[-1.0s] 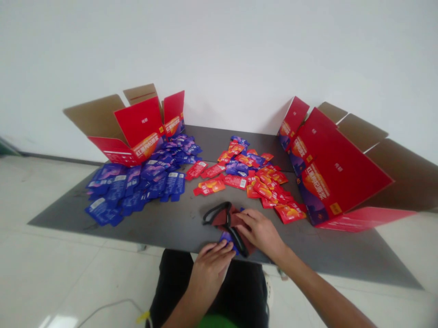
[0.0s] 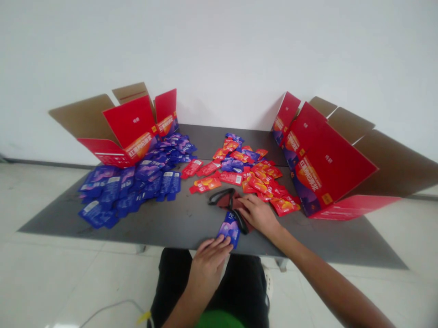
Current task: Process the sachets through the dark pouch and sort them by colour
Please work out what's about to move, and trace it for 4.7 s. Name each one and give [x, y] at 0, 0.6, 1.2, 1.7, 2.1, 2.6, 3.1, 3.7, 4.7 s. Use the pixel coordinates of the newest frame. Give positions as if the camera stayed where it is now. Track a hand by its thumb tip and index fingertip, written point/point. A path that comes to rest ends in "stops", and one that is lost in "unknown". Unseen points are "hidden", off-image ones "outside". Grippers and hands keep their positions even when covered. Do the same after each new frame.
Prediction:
dark brown pouch with black trim: [231, 206] [232, 206] [226, 225] [229, 219] [233, 202] [232, 207] [273, 210] [275, 221] [228, 205]
blue-purple sachet: [229, 232] [229, 234] [229, 228] [225, 235] [230, 230] [229, 231] [235, 227] [233, 232] [236, 223]
left hand: [226, 253]/[236, 248] [226, 253]/[235, 248] [225, 252]/[235, 249] [226, 252]/[234, 249] [226, 252]/[235, 247] [226, 252]/[235, 247] [236, 219]/[233, 208] [244, 212]/[243, 214] [232, 255]/[242, 249]
right hand: [240, 210]/[237, 204] [239, 210]/[235, 201] [237, 226]/[230, 215] [238, 220]/[231, 210] [242, 205]/[239, 199] [239, 211]/[236, 204] [280, 213]/[281, 204] [285, 222]/[282, 216] [236, 208]/[232, 201]

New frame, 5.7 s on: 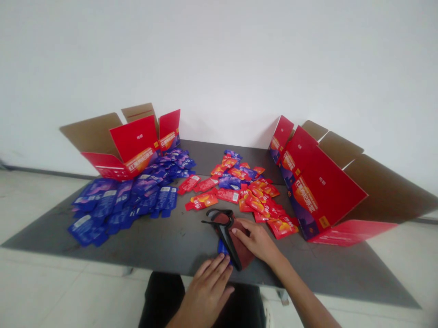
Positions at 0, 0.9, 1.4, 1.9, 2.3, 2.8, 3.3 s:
dark brown pouch with black trim: [231, 235] [220, 240] [223, 230] [226, 222] [227, 211] [225, 217] [224, 225]
blue-purple sachet: [224, 248] [223, 252] [224, 250] [227, 246] [228, 240] [228, 242] [226, 246]
left hand: [232, 285]/[235, 268] [227, 280]/[235, 275] stops
right hand: [235, 230]/[231, 222] [233, 239]/[223, 229] [233, 233]/[226, 223] [234, 223]/[228, 214] [235, 215]/[231, 209] [233, 219]/[228, 213] [232, 228]/[227, 220]

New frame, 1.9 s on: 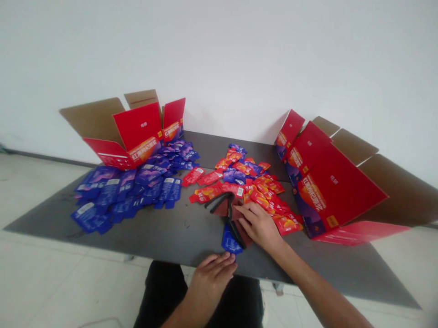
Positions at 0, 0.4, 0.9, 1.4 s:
dark brown pouch with black trim: [231, 216] [231, 205] [230, 211] [228, 219]

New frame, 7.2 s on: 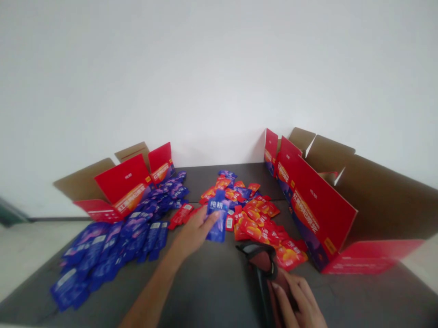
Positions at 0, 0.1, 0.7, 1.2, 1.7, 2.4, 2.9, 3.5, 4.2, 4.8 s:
dark brown pouch with black trim: [266, 278] [268, 280] [267, 286] [211, 292] [207, 284] [214, 262] [216, 262] [206, 296] [217, 249] [207, 294]
blue-purple sachet: [218, 217] [221, 258] [223, 289] [212, 301] [213, 302] [216, 301] [215, 300] [223, 265] [217, 290] [225, 262]
left hand: [219, 213]/[219, 217] [224, 250]/[223, 256] outside/[224, 301] outside outside outside/[229, 327] outside outside outside/[228, 327] outside
right hand: [279, 291]/[272, 276] [281, 290]/[276, 276] [278, 284]/[276, 272] [224, 285]/[213, 274] [220, 282]/[211, 271] [223, 265]/[217, 253] [224, 266]/[217, 253] [219, 286]/[211, 272] [226, 256]/[223, 248] [221, 291]/[212, 277]

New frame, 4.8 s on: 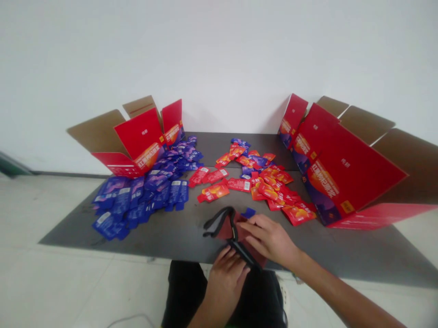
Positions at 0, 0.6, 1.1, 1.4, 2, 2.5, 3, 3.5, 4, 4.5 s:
dark brown pouch with black trim: [235, 235] [233, 244] [232, 243] [242, 205] [235, 227] [241, 206] [242, 202] [244, 203] [296, 231] [297, 233]
blue-purple sachet: [248, 215] [245, 219] [246, 220] [243, 235] [236, 241] [242, 235] stops
left hand: [246, 265]/[251, 261] [245, 267]/[251, 260] [243, 266]/[251, 263] [245, 267]/[252, 255] [244, 267]/[251, 261] [245, 268]/[252, 256] [245, 268]/[251, 256] [244, 268]/[252, 256] [249, 220]/[241, 206] [251, 218]/[248, 215]
right hand: [248, 234]/[239, 224] [245, 241]/[236, 231] [244, 244]/[235, 234] [250, 208]/[245, 201] [245, 228]/[239, 218] [248, 211]/[244, 203] [248, 206]/[245, 200] [251, 209]/[248, 202] [308, 235]/[307, 226] [305, 237]/[304, 227]

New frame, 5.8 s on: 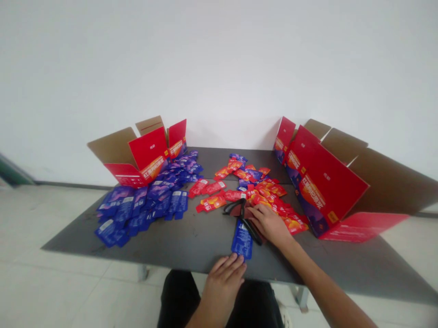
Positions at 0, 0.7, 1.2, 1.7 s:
dark brown pouch with black trim: [244, 216] [232, 253] [235, 239] [241, 216]
blue-purple sachet: [242, 241] [244, 230] [237, 255] [242, 241]
right hand: [251, 219]/[246, 213] [244, 251]/[235, 240] [246, 239]/[237, 228] [249, 219]/[243, 211]

